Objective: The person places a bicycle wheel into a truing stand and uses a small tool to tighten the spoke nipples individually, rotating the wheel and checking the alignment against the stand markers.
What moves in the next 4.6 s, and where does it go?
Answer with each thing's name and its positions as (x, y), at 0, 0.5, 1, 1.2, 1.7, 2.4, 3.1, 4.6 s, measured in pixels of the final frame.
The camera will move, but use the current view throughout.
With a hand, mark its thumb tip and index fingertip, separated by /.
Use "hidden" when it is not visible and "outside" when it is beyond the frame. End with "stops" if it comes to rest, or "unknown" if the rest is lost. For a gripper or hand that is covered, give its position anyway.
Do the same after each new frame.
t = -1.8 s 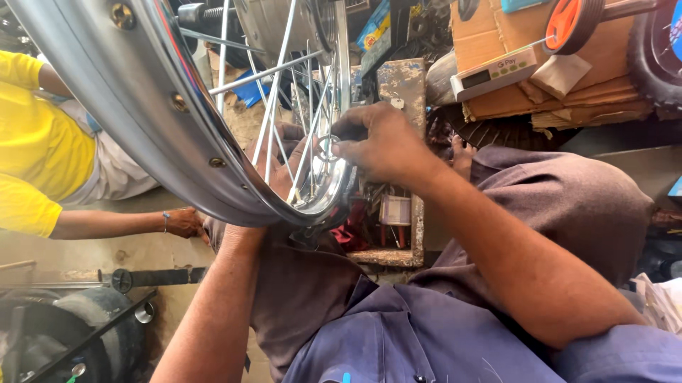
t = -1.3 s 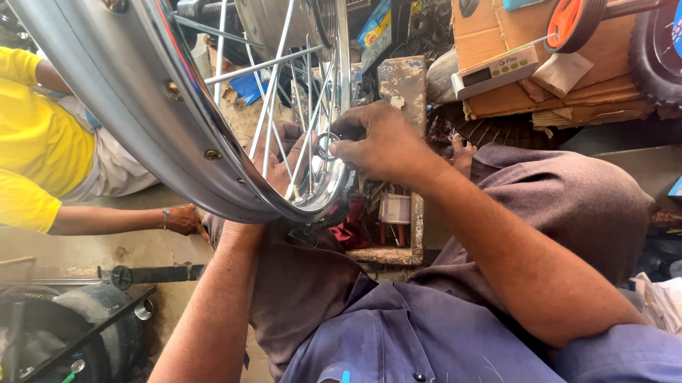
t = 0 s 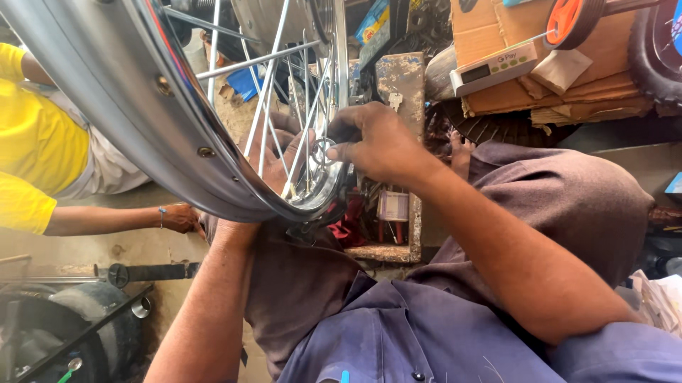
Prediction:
chrome spoked wheel: (213, 104) (210, 97) (206, 97) (208, 106) (222, 101) (211, 102) (230, 105) (212, 107)
small ring-shaped spoke wrench: (324, 151) (336, 125) (317, 159) (321, 156) (341, 110) (325, 150) (333, 129) (311, 162)
left hand: (310, 135)/(298, 132) (271, 117)/(293, 127) (267, 121)/(299, 134) (274, 121)/(292, 128) (285, 125)/(303, 127) (319, 139)/(317, 135) (334, 129)/(314, 127) (298, 130)/(314, 142)
right hand: (332, 154)/(336, 140) (343, 128)/(342, 109) (321, 165)/(316, 143) (329, 163)/(322, 140) (340, 120)/(341, 98) (330, 139)/(319, 131) (338, 125)/(337, 115) (313, 169)/(310, 147)

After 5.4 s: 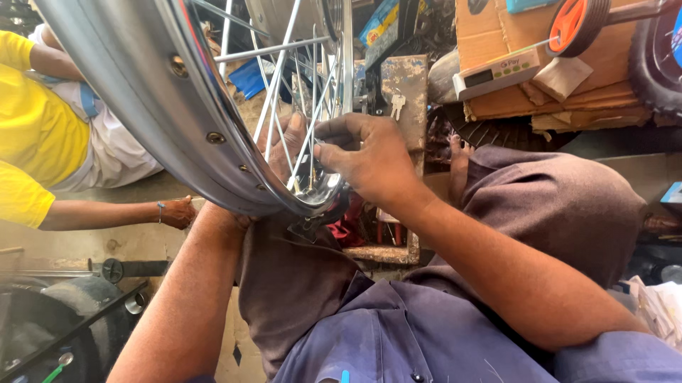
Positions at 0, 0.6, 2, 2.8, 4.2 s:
chrome spoked wheel: (218, 104) (215, 101) (234, 93) (240, 95) (250, 81)
small ring-shaped spoke wrench: (318, 149) (334, 125) hidden hidden hidden
left hand: (298, 116)/(311, 136) (318, 155)/(322, 150) (281, 215)/(279, 193) (318, 240)/(281, 202) (311, 242)/(274, 212)
right hand: (318, 148)/(317, 133) (344, 125)/(339, 120) (388, 103)/(384, 93) (355, 204)/(367, 176) (373, 166)/(391, 184)

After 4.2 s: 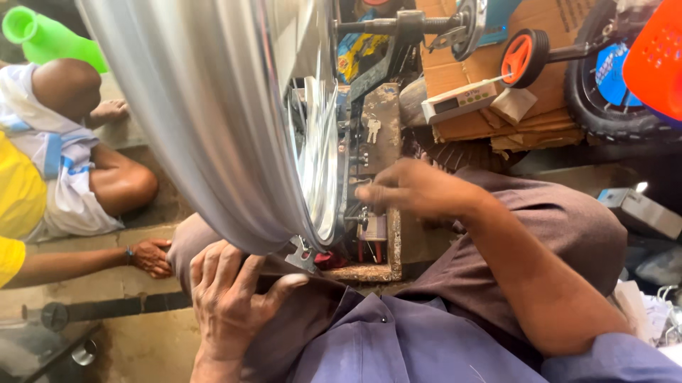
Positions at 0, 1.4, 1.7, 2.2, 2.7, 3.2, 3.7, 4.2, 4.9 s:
chrome spoked wheel: (234, 117) (232, 115) (221, 90) (244, 46) outside outside (237, 100) (231, 114) (238, 108)
left hand: (304, 274)/(263, 247) (295, 275)/(260, 249) (287, 275)/(256, 250) (205, 258)/(196, 248) outside outside (264, 213)/(259, 203) (268, 237)/(272, 229) (282, 225)/(291, 223)
right hand: (360, 194)/(376, 209) (379, 146)/(382, 186) (373, 150)/(373, 187) (347, 229)/(367, 218) (370, 140)/(376, 143) (362, 138)/(370, 136) (358, 174)/(370, 173) (359, 194)/(373, 192) (358, 171)/(369, 180)

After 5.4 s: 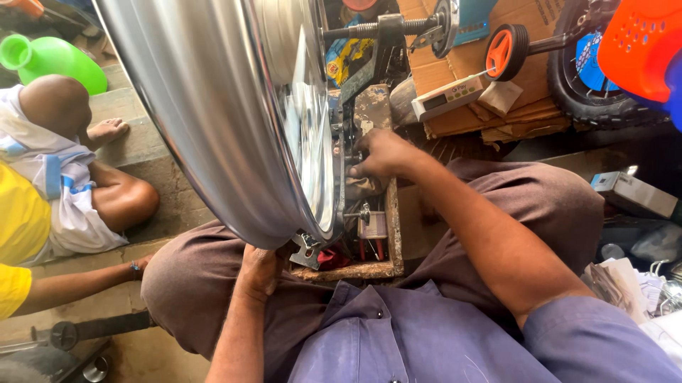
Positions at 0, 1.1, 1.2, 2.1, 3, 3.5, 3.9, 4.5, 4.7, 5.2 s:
chrome spoked wheel: (229, 117) (234, 116) (235, 111) (240, 111) (234, 111) (234, 111) (229, 112) (216, 100) (201, 89) (199, 93)
small ring-shaped spoke wrench: hidden hidden hidden hidden hidden hidden hidden hidden (353, 136) (337, 156)
left hand: (280, 229)/(288, 227) (297, 225)/(298, 216) (294, 225)/(294, 218) (299, 224)/(297, 216) (296, 227)/(300, 223) (295, 225)/(296, 224) (266, 241)/(254, 230) (267, 150)/(269, 147) (299, 140)/(300, 129) (298, 142)/(299, 136)
right hand: (355, 175)/(358, 150) (343, 156)/(365, 134) (339, 146)/(361, 123) (332, 144)/(355, 135) (333, 143)/(350, 130) (332, 143)/(355, 136) (332, 143)/(352, 134) (349, 135)/(350, 118) (359, 145)/(341, 119) (345, 153)/(330, 142)

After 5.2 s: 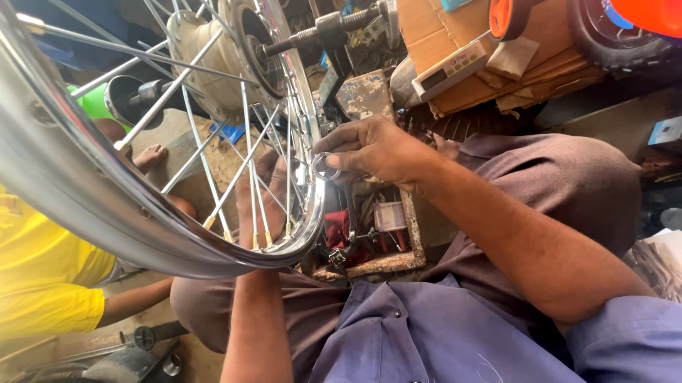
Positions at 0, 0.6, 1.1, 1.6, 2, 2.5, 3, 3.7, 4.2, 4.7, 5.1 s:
chrome spoked wheel: (176, 128) (180, 133) (177, 131) (171, 134) (165, 141) (169, 141) (176, 141) (180, 139) (177, 141) stops
small ring-shaped spoke wrench: (326, 166) (320, 166) (315, 168) (315, 160) (313, 164) (303, 182) (302, 179) (305, 180) (317, 171) stops
left hand: (282, 157)/(288, 147) (281, 159)/(281, 151) (280, 158)/(282, 152) (279, 161)/(288, 151) (273, 161)/(287, 152) (275, 163)/(282, 153) (279, 160)/(279, 151) (282, 163)/(284, 158) stops
right hand: (331, 162)/(318, 151) (323, 166)/(307, 152) (317, 165)/(310, 154) (320, 154)/(308, 145) (320, 163)/(308, 150) (304, 186)/(297, 171) (307, 184)/(298, 163) (306, 179)/(306, 168) (322, 179)/(298, 154) (317, 166)/(305, 158) (320, 172)/(299, 149)

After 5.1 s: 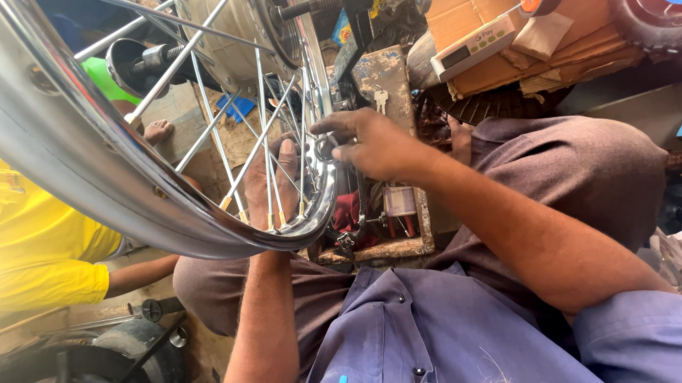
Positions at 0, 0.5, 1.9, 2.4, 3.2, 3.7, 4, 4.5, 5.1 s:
chrome spoked wheel: (183, 119) (184, 121) (182, 115) (189, 115) (174, 103) (178, 101) (181, 99) (208, 99) (204, 101)
small ring-shaped spoke wrench: (327, 148) (316, 160) (320, 141) (330, 135) hidden hidden hidden (299, 182) (292, 199)
left hand: (286, 142)/(293, 139) (293, 141)/(298, 140) (295, 141)/(295, 136) (301, 157)/(297, 147) (285, 163)/(296, 167) (289, 173)/(286, 155) (299, 171)/(302, 153) (292, 199)/(299, 162) (282, 193)/(308, 179)
right hand: (333, 153)/(312, 129) (314, 157)/(310, 145) (316, 148)/(313, 131) (315, 140)/(329, 116) (311, 135)/(323, 136) (311, 142)/(321, 135) (313, 148)/(322, 143) (308, 156)/(327, 155) (302, 157)/(320, 161)

